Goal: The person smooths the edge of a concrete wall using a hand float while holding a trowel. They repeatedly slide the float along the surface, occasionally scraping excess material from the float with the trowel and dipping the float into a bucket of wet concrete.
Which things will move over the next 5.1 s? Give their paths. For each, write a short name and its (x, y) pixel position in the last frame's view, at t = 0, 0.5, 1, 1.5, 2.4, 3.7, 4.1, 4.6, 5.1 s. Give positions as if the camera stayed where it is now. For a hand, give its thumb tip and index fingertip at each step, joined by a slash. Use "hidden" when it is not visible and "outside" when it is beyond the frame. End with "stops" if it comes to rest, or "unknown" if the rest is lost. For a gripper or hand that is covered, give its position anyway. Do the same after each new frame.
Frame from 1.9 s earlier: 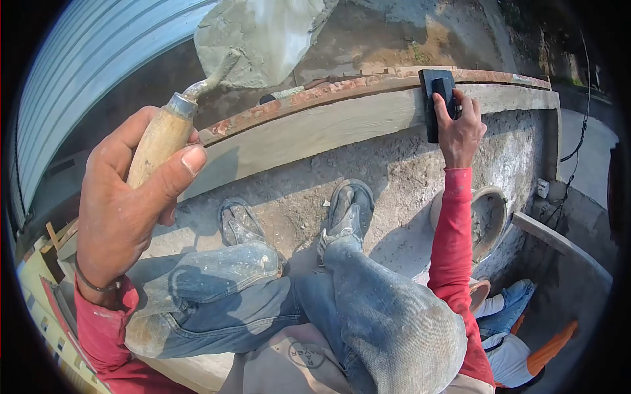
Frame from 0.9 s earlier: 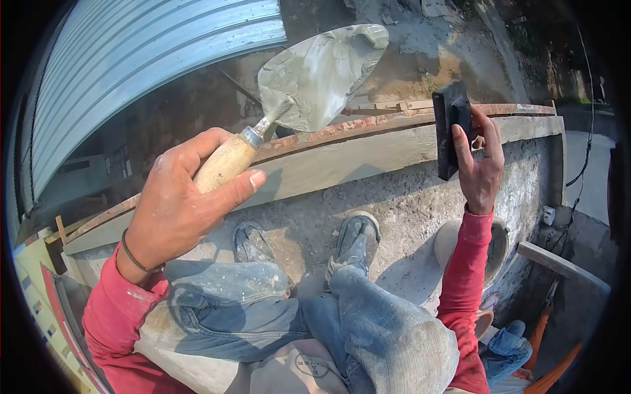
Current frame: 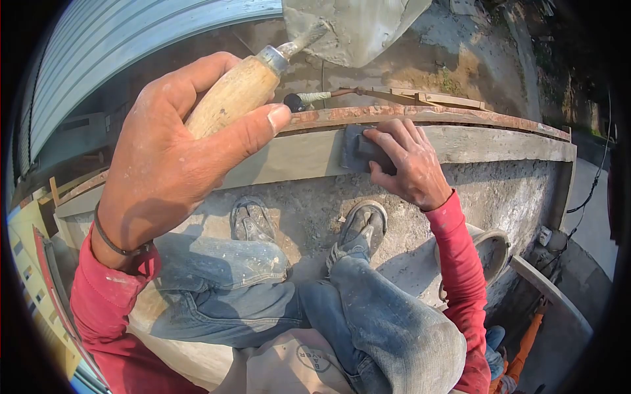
wooden-handled steel trowel: (304, 41) (295, 61) (296, 71) (288, 56) (279, 56) hidden (290, 60) (323, 80) (331, 56)
black rectangular hand float: (371, 150) (346, 183) (429, 99) (372, 171) (317, 185) (307, 168) (396, 137) (462, 124) (448, 139)
left hand: (282, 114)/(260, 102) (278, 131)/(253, 114) (279, 146)/(252, 123) (274, 127)/(246, 112) (269, 127)/(244, 106) unknown
right hand: (377, 170)/(371, 139) (366, 194)/(356, 159) (447, 121)/(441, 69) (386, 183)/(371, 152) (336, 187)/(318, 159) (324, 184)/(312, 155) (393, 159)/(395, 127) (463, 148)/(475, 105) (455, 158)/(451, 123)

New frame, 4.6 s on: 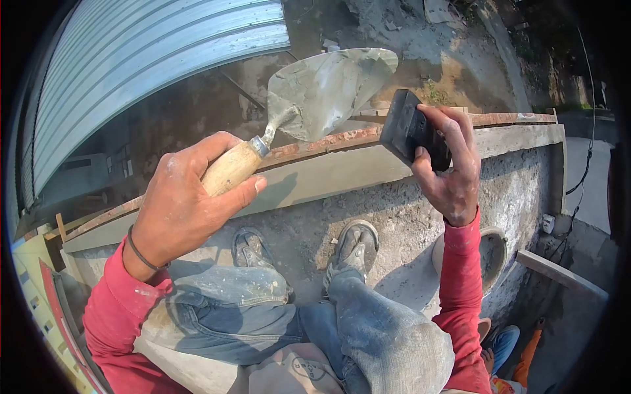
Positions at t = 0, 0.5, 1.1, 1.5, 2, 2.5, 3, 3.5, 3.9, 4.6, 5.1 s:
wooden-handled steel trowel: (278, 120) (278, 101) (277, 92) (264, 88) (238, 79) (231, 81) (231, 88) (231, 87) (248, 84) (203, 103) (203, 104)
black rectangular hand float: (414, 132) (412, 149) (358, 181) (339, 191) (311, 154) (313, 151) (406, 130) (437, 128) (349, 149) (261, 175) (319, 195)
left hand: (259, 183)/(240, 164) (263, 169)/(240, 153) (264, 147)/(244, 136) (252, 141)/(236, 128) (239, 114)/(216, 114) (234, 115)/(213, 113) (235, 122)/(210, 121) (234, 119)/(207, 118) (245, 127)/(231, 121) (216, 168)/(211, 106) (208, 154)/(197, 144)
right hand: (421, 155)/(422, 111) (422, 165)/(411, 134) (375, 195)/(359, 165) (359, 196)/(339, 165) (298, 145)/(296, 142) (300, 141)/(296, 138) (390, 128)/(382, 125) (426, 125)/(415, 118) (358, 163)/(348, 134) (268, 197)/(261, 172) (334, 201)/(322, 174)

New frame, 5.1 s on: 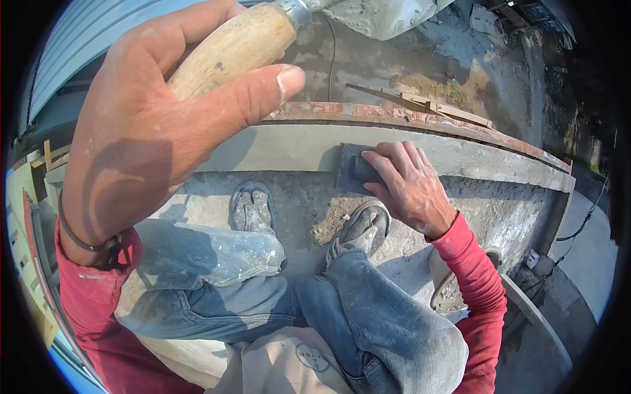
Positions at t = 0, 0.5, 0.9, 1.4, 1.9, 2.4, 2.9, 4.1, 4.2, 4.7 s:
wooden-handled steel trowel: (301, 8) (332, 8) (347, 14) outside (205, 44) outside outside (304, 38) (308, 29) (298, 17)
black rectangular hand float: (363, 169) (413, 163) (333, 163) (259, 168) (372, 122) (391, 123) (460, 148) (349, 122) (290, 159) (370, 156)
left hand: (291, 82)/(258, 64) (330, 76)/(290, 58) (337, 78)/(294, 56) (310, 77)/(280, 31) (259, 49)/(232, 43) (321, 44)/(276, 21) (327, 53)/(280, 28) (318, 111)/(267, 64) (303, 125)/(269, 82) (305, 125)/(261, 71)
right hand: (375, 180)/(374, 148) (416, 182)/(423, 152) (346, 181)/(354, 150) (277, 177)/(272, 142) (360, 115)/(353, 107) (388, 114)/(376, 102) (463, 159)/(465, 133) (338, 145)/(355, 119) (301, 179)/(307, 150) (376, 174)/(393, 150)

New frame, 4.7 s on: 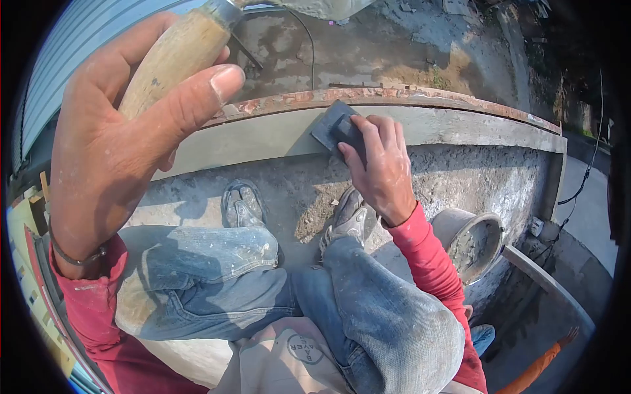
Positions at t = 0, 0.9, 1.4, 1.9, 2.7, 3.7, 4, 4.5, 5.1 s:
wooden-handled steel trowel: (229, 8) (271, 5) (262, 6) (242, 20) (256, 31) (241, 37) (259, 38) (225, 4) outside
black rectangular hand float: (341, 131) (297, 152) (308, 141) (360, 128) hidden (393, 130) hidden hidden hidden
left hand: (237, 76)/(214, 56) (266, 78)/(239, 61) (253, 82)/(230, 60) (261, 81)/(234, 59) (283, 104)/(261, 48) (260, 89)/(246, 34) (274, 99)/(260, 43) (241, 87)/(232, 28) (253, 93)/(247, 36)
right hand: (350, 148)/(361, 122) (310, 167)/(323, 138) (329, 152)/(345, 127) (356, 141)/(378, 121) (226, 165)/(224, 146) (383, 143)/(389, 117) (212, 175)/(209, 158) (263, 174)/(251, 147) (339, 142)/(341, 114)

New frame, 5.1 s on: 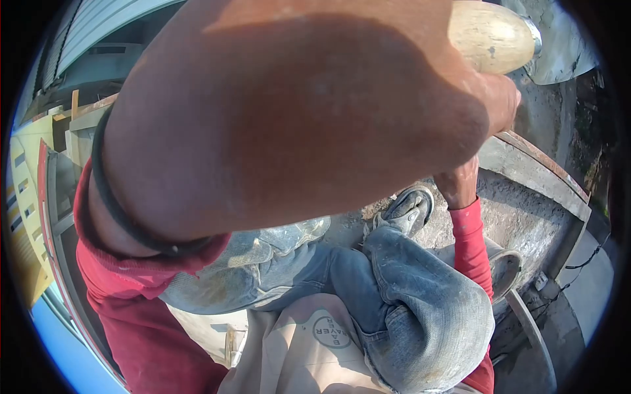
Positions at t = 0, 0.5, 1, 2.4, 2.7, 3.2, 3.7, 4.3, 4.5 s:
wooden-handled steel trowel: (528, 37) (514, 34) (494, 43) (485, 20) (478, 10) (486, 14) (499, 21) (503, 35) (526, 67)
black rectangular hand float: hidden (484, 145) hidden (455, 114) (480, 127) (530, 166) (529, 176) (494, 151) (351, 117)
left hand: (494, 90)/(481, 37) (473, 86)/(457, 35) (497, 91)/(464, 44) (487, 67)/(434, 27) (493, 64)/(442, 24) (484, 62)/(435, 25) (496, 69)/(450, 33) (509, 87)/(467, 47) (521, 119)/(479, 71)
right hand: (429, 143)/(440, 119) (481, 144)/(495, 131) (363, 112)/(374, 90) (454, 128)/(469, 108) (477, 135)/(495, 121) (531, 162)/(542, 160) (526, 171)/(540, 168) (490, 156)/(508, 146) (360, 140)/(376, 114)

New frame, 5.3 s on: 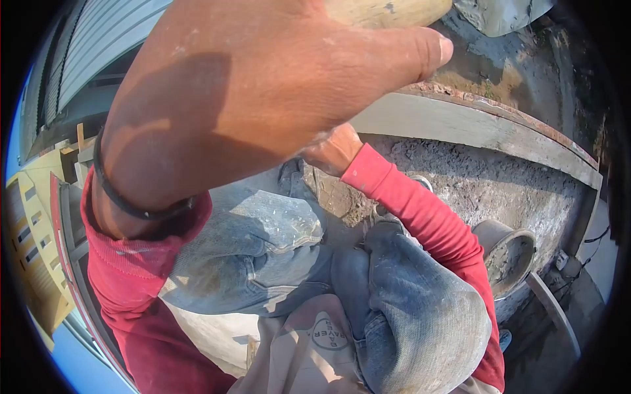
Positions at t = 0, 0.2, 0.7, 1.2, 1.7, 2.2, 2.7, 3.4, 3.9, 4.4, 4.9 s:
wooden-handled steel trowel: (439, 8) outside outside outside outside outside outside outside outside outside outside
black rectangular hand float: (398, 131) (415, 135) hidden hidden hidden hidden (239, 126) (319, 108) (281, 124) (277, 121) hidden
left hand: (465, 68)/(426, 29) (435, 71)/(405, 30) (397, 54)/(375, 23) (391, 33)/(377, 8) (403, 16)/outside (392, 14)/(387, 3) outside outside outside (263, 0)/outside outside
right hand: (296, 139)/(292, 123) (420, 142)/(416, 109) (356, 145)/(342, 121) (342, 141)/(328, 122) (296, 137)/(283, 127) (299, 139)/(286, 125) (254, 129)/(249, 112) (338, 118)/(329, 92) (301, 132)/(289, 110) (296, 129)/(284, 107) (206, 132)/(200, 119)

